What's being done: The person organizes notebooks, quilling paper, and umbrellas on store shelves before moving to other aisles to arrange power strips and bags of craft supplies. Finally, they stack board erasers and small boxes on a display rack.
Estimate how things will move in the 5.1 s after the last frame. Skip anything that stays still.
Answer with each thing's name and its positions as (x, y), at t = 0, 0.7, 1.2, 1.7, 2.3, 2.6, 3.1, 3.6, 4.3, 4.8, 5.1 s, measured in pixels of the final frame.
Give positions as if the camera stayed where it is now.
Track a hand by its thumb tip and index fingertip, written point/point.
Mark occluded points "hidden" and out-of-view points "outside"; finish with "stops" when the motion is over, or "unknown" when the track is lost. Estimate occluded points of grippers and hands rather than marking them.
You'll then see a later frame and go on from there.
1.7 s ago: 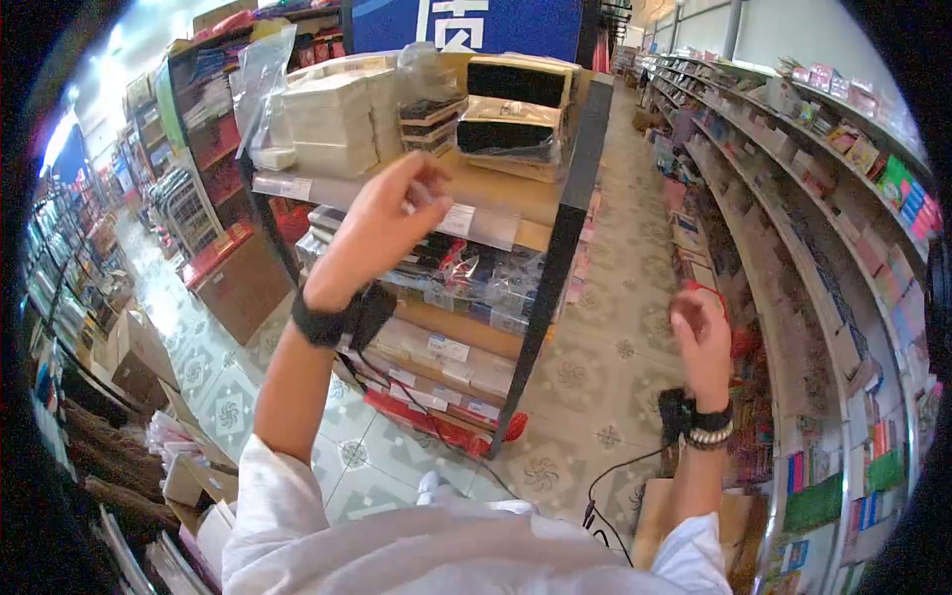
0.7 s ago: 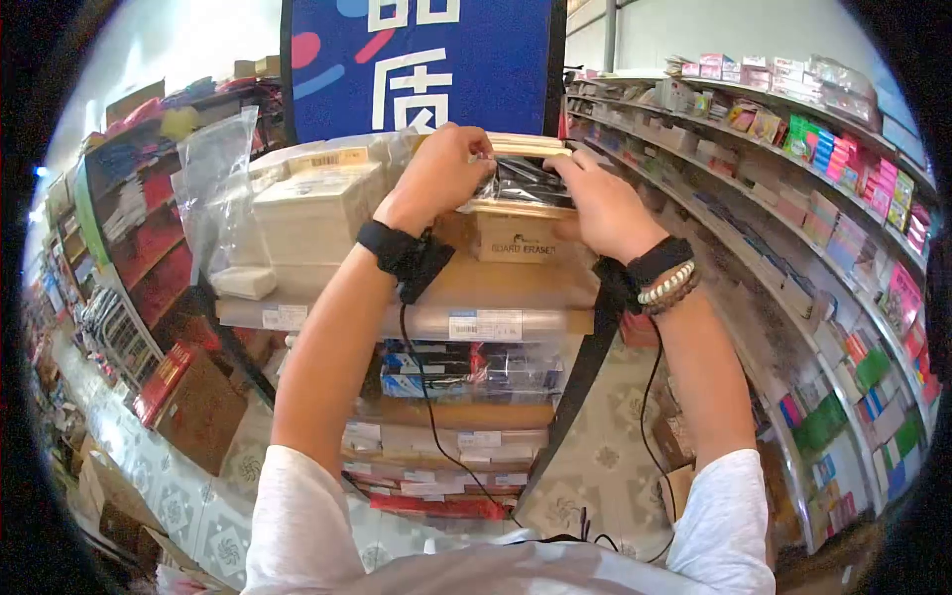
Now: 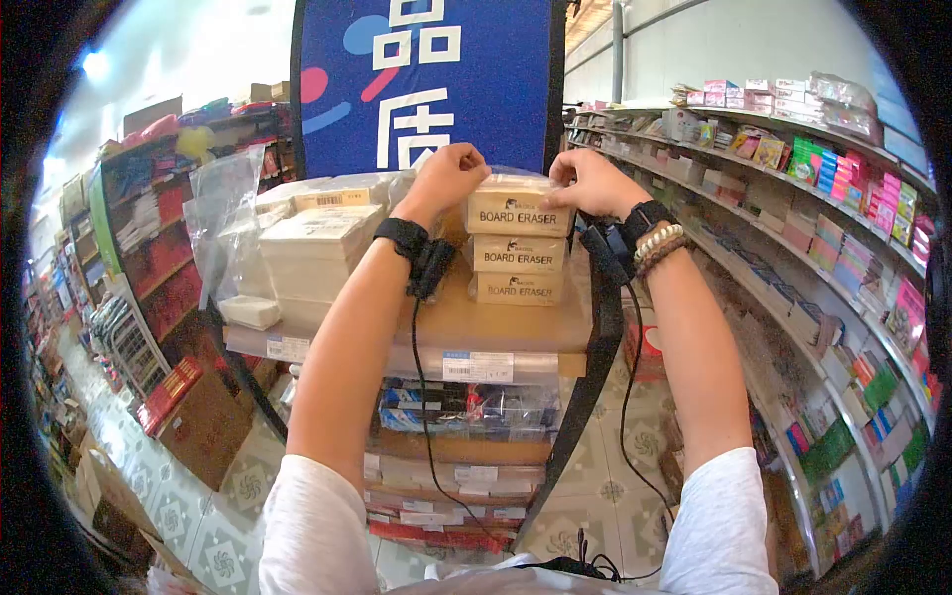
clear bag of black-and-tan erasers: (418, 255) (418, 255) (418, 255) (418, 255) (418, 255) (418, 255) (418, 255) (418, 255) (422, 264) (429, 261) (437, 265)
left hand: (488, 171)/(478, 170) (487, 182)/(482, 185) (485, 187)/(482, 191) (496, 168)/(485, 152) (536, 226)/(524, 184) (527, 207)/(516, 170) (575, 360)/(579, 329) (687, 505)/(687, 501) (417, 259)/(385, 259) (439, 249)/(406, 252) (434, 242)/(405, 245)
right hand: (547, 203)/(558, 186) (551, 186)/(559, 189) (549, 190)/(552, 186) (556, 188)/(555, 187) (556, 186)/(554, 186) (556, 185)/(559, 182) (695, 388)/(691, 382) (748, 493)/(742, 490) (770, 457)/(763, 453) (679, 460)/(674, 449) (600, 428)/(594, 410)

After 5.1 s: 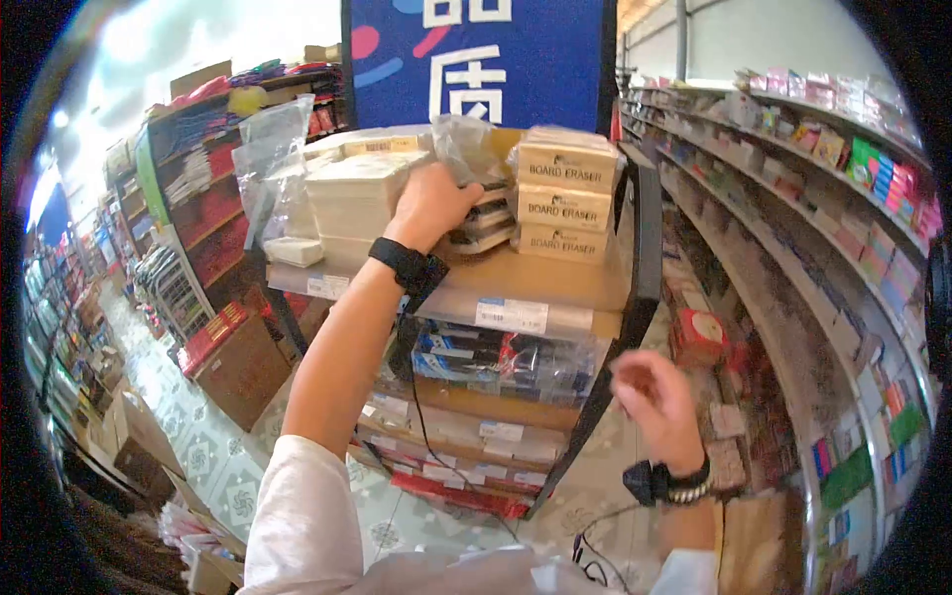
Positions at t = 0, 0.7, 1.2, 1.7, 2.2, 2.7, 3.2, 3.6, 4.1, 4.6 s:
clear bag of black-and-tan erasers: (480, 213) (464, 218) (476, 219) (495, 212) (501, 204) (506, 202) (487, 199) (496, 181) (484, 195) (484, 195)
left hand: (477, 188)/(449, 190) (446, 190)/(416, 201) (474, 204)/(447, 201) (507, 201)/(481, 188) (502, 212)/(485, 190) (515, 197)/(490, 174) (494, 196)/(475, 184) (499, 187)/(488, 186) (443, 174)/(432, 178) (248, 244)/(238, 225)
right hand: (623, 391)/(620, 371) (503, 264)/(490, 267) (476, 263)/(485, 269) (541, 247)/(553, 243) (565, 254)/(570, 244) (569, 262)/(572, 253) (578, 265)/(579, 256) (580, 284)/(576, 273) (559, 322)/(547, 296) (335, 267)/(346, 250)

